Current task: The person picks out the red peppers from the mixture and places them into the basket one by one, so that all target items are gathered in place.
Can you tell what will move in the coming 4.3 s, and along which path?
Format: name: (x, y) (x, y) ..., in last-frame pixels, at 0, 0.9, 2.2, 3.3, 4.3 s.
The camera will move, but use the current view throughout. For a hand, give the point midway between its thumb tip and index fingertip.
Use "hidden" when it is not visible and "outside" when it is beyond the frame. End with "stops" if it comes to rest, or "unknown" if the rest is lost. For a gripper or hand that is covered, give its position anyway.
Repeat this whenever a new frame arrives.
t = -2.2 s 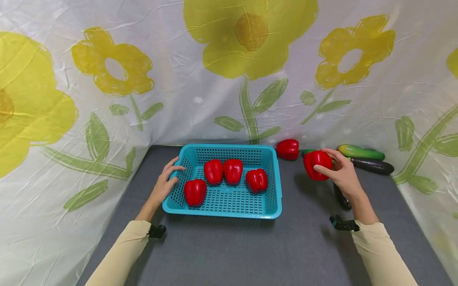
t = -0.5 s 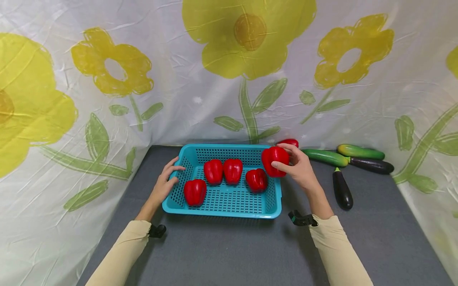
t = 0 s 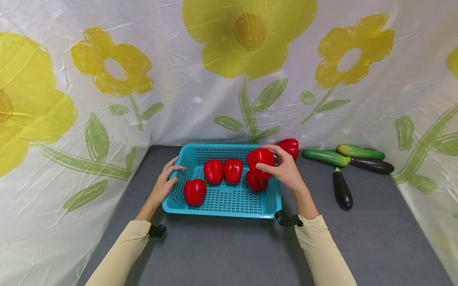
red bell pepper: (260, 163) (234, 170) (217, 185) (224, 198) (224, 198)
right hand: (253, 156) (224, 163) (206, 177) (209, 175) (227, 167)

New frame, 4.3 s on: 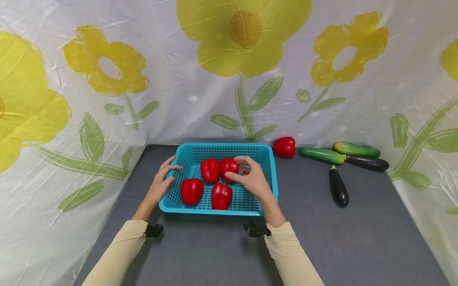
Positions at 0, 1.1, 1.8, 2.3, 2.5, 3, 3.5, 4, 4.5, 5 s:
right hand: (224, 166) (259, 159) (279, 160) (284, 157) (285, 153) (285, 147) (279, 143) stops

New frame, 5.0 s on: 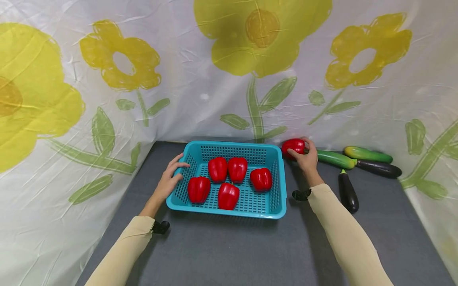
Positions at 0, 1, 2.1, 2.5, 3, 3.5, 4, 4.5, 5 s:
red bell pepper: (293, 148) (298, 149) (297, 151) (296, 150) (295, 152) (293, 152) (284, 156) (275, 161) (270, 171)
right hand: (287, 144) (292, 145) (290, 145) (290, 145) (289, 145) (287, 145) (279, 150) (271, 155) (265, 163)

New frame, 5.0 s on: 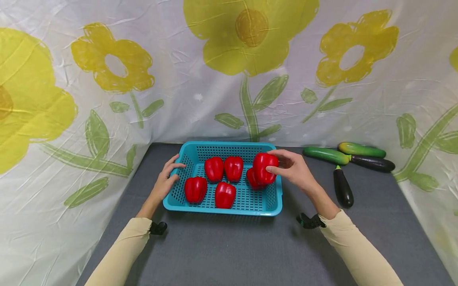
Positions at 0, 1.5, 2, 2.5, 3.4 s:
red bell pepper: (265, 168) (256, 184) (253, 191) (253, 193) (247, 199)
right hand: (260, 161) (248, 180) (246, 184) (245, 186) (248, 182)

